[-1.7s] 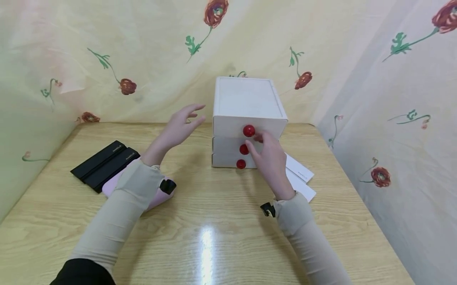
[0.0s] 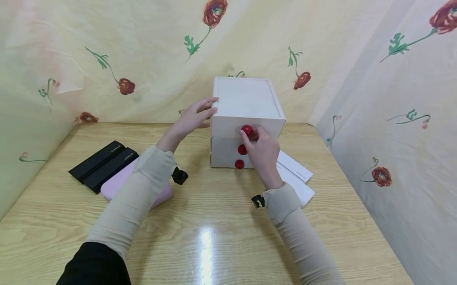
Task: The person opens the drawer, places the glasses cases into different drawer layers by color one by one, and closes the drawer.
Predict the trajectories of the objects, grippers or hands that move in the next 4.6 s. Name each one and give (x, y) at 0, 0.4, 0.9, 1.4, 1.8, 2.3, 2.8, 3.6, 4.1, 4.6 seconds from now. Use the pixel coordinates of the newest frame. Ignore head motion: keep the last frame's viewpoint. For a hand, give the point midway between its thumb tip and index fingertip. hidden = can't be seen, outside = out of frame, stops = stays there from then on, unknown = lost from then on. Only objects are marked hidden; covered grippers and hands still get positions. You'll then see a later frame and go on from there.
white three-drawer cabinet: (246, 113) (236, 114) (223, 117) (218, 119) stops
white drawer with red knob: (247, 128) (237, 131) (225, 134) (219, 136) (220, 136) (219, 138) (219, 142) (220, 150) (221, 155) (220, 159)
left hand: (225, 103) (214, 105) (200, 109) (194, 110) stops
right hand: (252, 133) (241, 136) (229, 140) (225, 140) (225, 140) (224, 142) (225, 152) (225, 171) (228, 181) (227, 189)

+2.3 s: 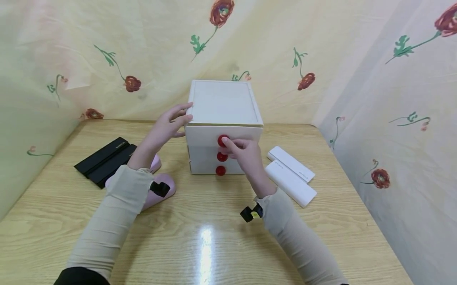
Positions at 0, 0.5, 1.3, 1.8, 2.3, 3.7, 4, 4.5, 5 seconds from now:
white drawer with red knob: (224, 136) (224, 140) (225, 148) (226, 153) (225, 157) (227, 153) stops
right hand: (229, 140) (229, 150) (230, 169) (232, 179) (231, 186) (234, 179) (235, 179) (240, 180) (261, 182)

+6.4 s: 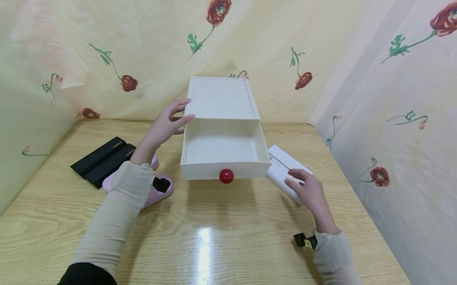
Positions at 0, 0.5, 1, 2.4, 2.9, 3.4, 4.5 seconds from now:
white glasses case: (287, 181) (287, 181) (287, 182) (285, 184) (286, 181) (292, 167) (257, 128)
right hand: (295, 175) (295, 177) (297, 179) (291, 186) (295, 185) (307, 173) (276, 135)

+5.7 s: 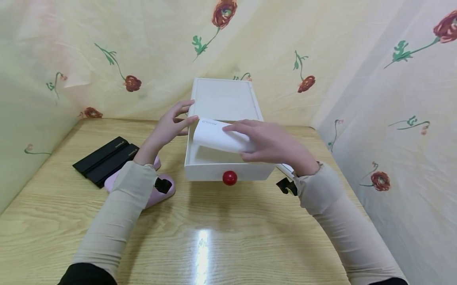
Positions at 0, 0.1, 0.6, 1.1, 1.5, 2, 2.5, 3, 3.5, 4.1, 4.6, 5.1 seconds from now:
right hand: (241, 143) (239, 144) (236, 148) (236, 144) (236, 139) (237, 137) (244, 136) (261, 134) (272, 134) (283, 138) (291, 147) (299, 160)

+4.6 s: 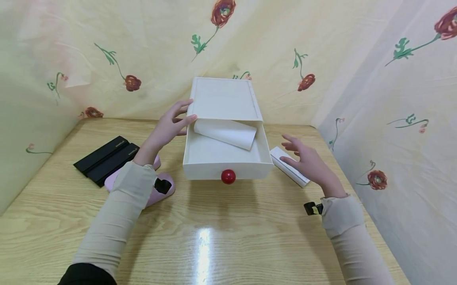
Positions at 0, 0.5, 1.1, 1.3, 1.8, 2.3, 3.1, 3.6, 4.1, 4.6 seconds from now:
white glasses case: (290, 167) (290, 167) (287, 166) (286, 166) (284, 164) (285, 158) (290, 142) (276, 134) (258, 135) (239, 133)
right hand: (289, 147) (298, 159) (296, 166) (297, 167) (296, 164) (299, 160) (311, 146) (304, 138) (288, 139) (272, 138)

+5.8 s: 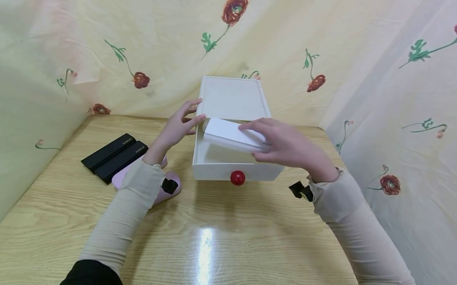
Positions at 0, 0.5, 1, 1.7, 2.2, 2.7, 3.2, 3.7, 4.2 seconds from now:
white glasses case: (238, 137) (232, 141) (230, 145) (231, 146) (230, 148) stops
right hand: (255, 141) (247, 145) (245, 149) (244, 150) (244, 153) (245, 155) (244, 154) (247, 151) (253, 150)

